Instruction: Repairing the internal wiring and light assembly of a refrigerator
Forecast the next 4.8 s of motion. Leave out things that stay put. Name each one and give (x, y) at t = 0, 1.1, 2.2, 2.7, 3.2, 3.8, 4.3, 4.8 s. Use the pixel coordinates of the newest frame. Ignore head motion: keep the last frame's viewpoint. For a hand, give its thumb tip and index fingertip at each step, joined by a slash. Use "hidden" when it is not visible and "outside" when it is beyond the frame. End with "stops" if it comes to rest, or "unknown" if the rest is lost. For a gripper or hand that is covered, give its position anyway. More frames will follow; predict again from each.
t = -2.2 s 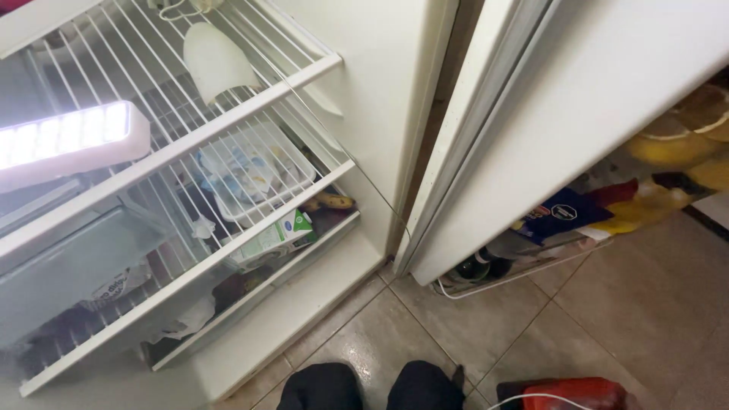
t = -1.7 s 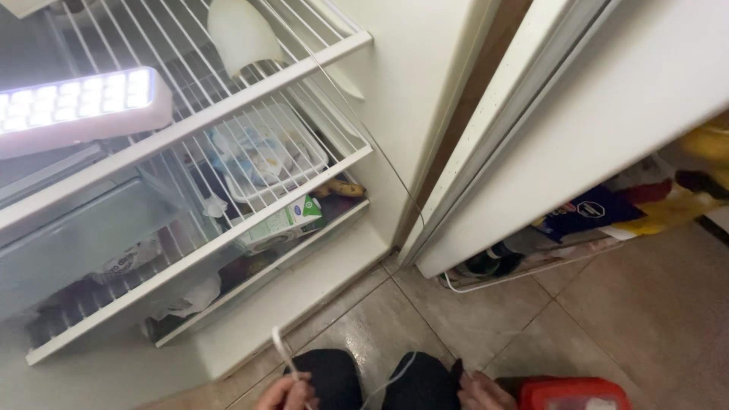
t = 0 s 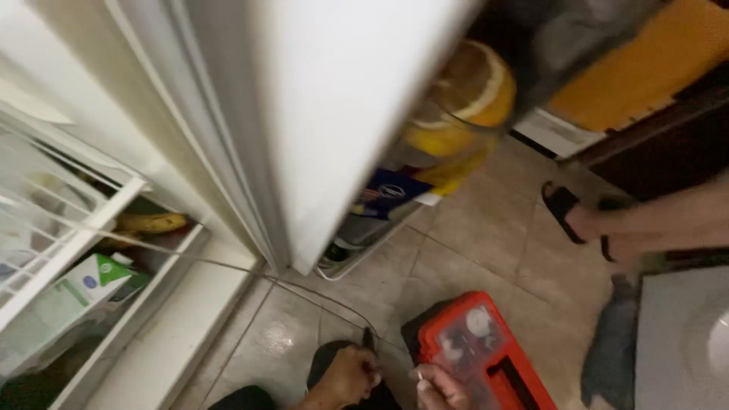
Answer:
thin metal capillary wire: (245, 271) outside outside outside outside outside outside outside
left hand: (369, 381)/(378, 383) outside outside outside outside outside outside outside

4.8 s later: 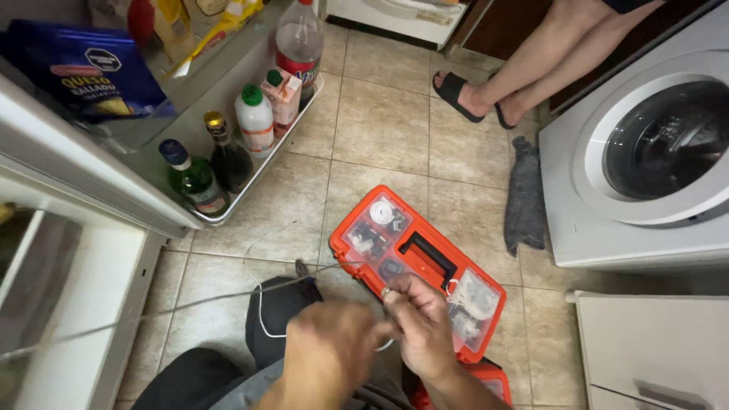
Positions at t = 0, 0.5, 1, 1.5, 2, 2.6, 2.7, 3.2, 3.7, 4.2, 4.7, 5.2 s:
thin metal capillary wire: (182, 307) (191, 307) (192, 282) (183, 290) (175, 305) (176, 305) (177, 311) (188, 293) (166, 277) (162, 257) (158, 257) (152, 261)
white flexible plastic sleeve: (385, 345) (379, 349) (397, 337) (393, 320) (393, 335) (390, 294) (397, 294) (412, 304) (407, 303) (375, 280) (395, 296) (419, 348)
left hand: (385, 317)/(374, 324) (381, 289)/(372, 279) (368, 304)/(366, 307) (367, 317)/(363, 318) (372, 330)/(367, 328) (367, 325)/(364, 328) (377, 316)/(374, 317) (382, 315)/(379, 318) (388, 314)/(379, 317) (370, 317)/(365, 324) (364, 310)/(359, 314) (381, 308)/(370, 315)
right hand: (387, 294)/(385, 298) (394, 296)/(390, 305) (407, 296)/(402, 299) (403, 305)/(401, 310) (395, 314)/(387, 320) (401, 308)/(407, 317) (402, 307)/(408, 316) (407, 309)/(414, 290) (415, 309)/(414, 319) (399, 312)/(396, 315) (391, 303)/(397, 279) (399, 293)/(399, 310)

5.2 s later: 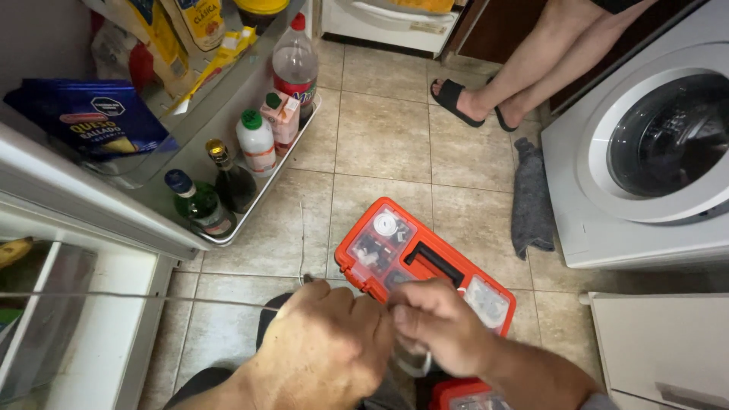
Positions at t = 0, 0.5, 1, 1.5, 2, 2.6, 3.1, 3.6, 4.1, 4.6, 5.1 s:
thin metal capillary wire: (154, 297) (155, 295) (155, 312) (150, 302) (146, 319) (144, 324) (157, 365) (102, 360) (106, 353) (130, 360) outside
white flexible plastic sleeve: (417, 369) (382, 290) (400, 349) (388, 301) (387, 344) (406, 348) (360, 288) (363, 271) (378, 360) (364, 299) (304, 315)
left hand: (377, 330)/(367, 337) (367, 320)/(363, 330) (370, 322)/(366, 320) (363, 318)/(355, 328) (361, 311)/(353, 316) (366, 316)/(354, 326) (342, 309)/(333, 320) (331, 322)/(325, 349) (330, 318)/(330, 339) (323, 311)/(317, 325) (274, 329)/(278, 354)
right hand: (394, 315)/(397, 330) (399, 317)/(402, 303) (390, 302)/(396, 313) (389, 313)/(392, 299) (382, 299)/(373, 296) (373, 294)/(379, 314) (371, 296)/(373, 284) (374, 324)/(370, 308) (357, 300)/(355, 320) (351, 305)/(354, 292) (305, 315)/(302, 297)

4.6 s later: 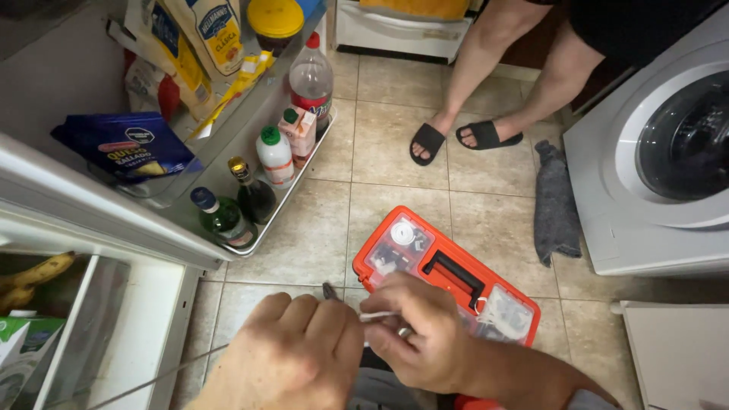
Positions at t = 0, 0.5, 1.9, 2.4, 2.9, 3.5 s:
thin metal capillary wire: (160, 376) outside outside outside outside outside
white flexible plastic sleeve: (378, 315) (320, 332) hidden (215, 366) (155, 373) outside
left hand: (338, 328)/(333, 341) (291, 346)/(295, 370) (191, 354)/(189, 381) (167, 372)/(171, 402) (107, 391)/outside (79, 350)/outside
right hand: (365, 321)/(368, 308) (320, 333)/(318, 314) (204, 324)/(235, 353) (175, 332)/(195, 346) (70, 336)/(87, 327) (82, 333)/(80, 321)

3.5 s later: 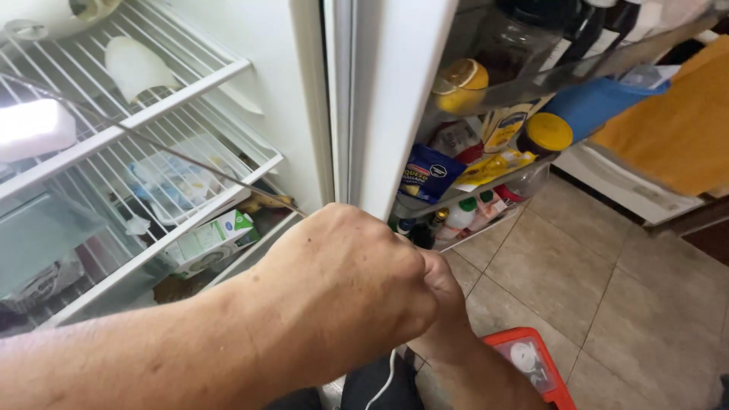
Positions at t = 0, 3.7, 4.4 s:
thin metal capillary wire: (160, 146) (44, 272) (136, 300)
white flexible plastic sleeve: (388, 376) hidden (371, 362)
left hand: (388, 286)/(366, 330) (361, 322)/(352, 321) (342, 304)/(311, 342)
right hand: (375, 273)/(373, 264) (380, 330)/(373, 311) (353, 296)/(357, 333)

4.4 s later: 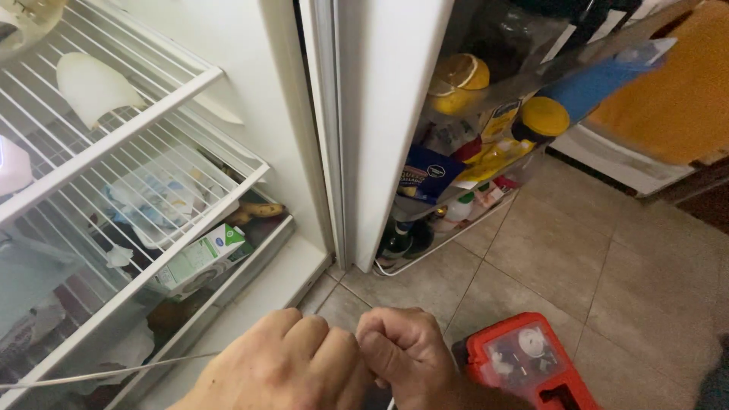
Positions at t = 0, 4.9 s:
thin metal capillary wire: (114, 372) (108, 100)
cream plastic thermostat and light housing: (23, 23) outside
right hand: (364, 333)/(371, 366) outside

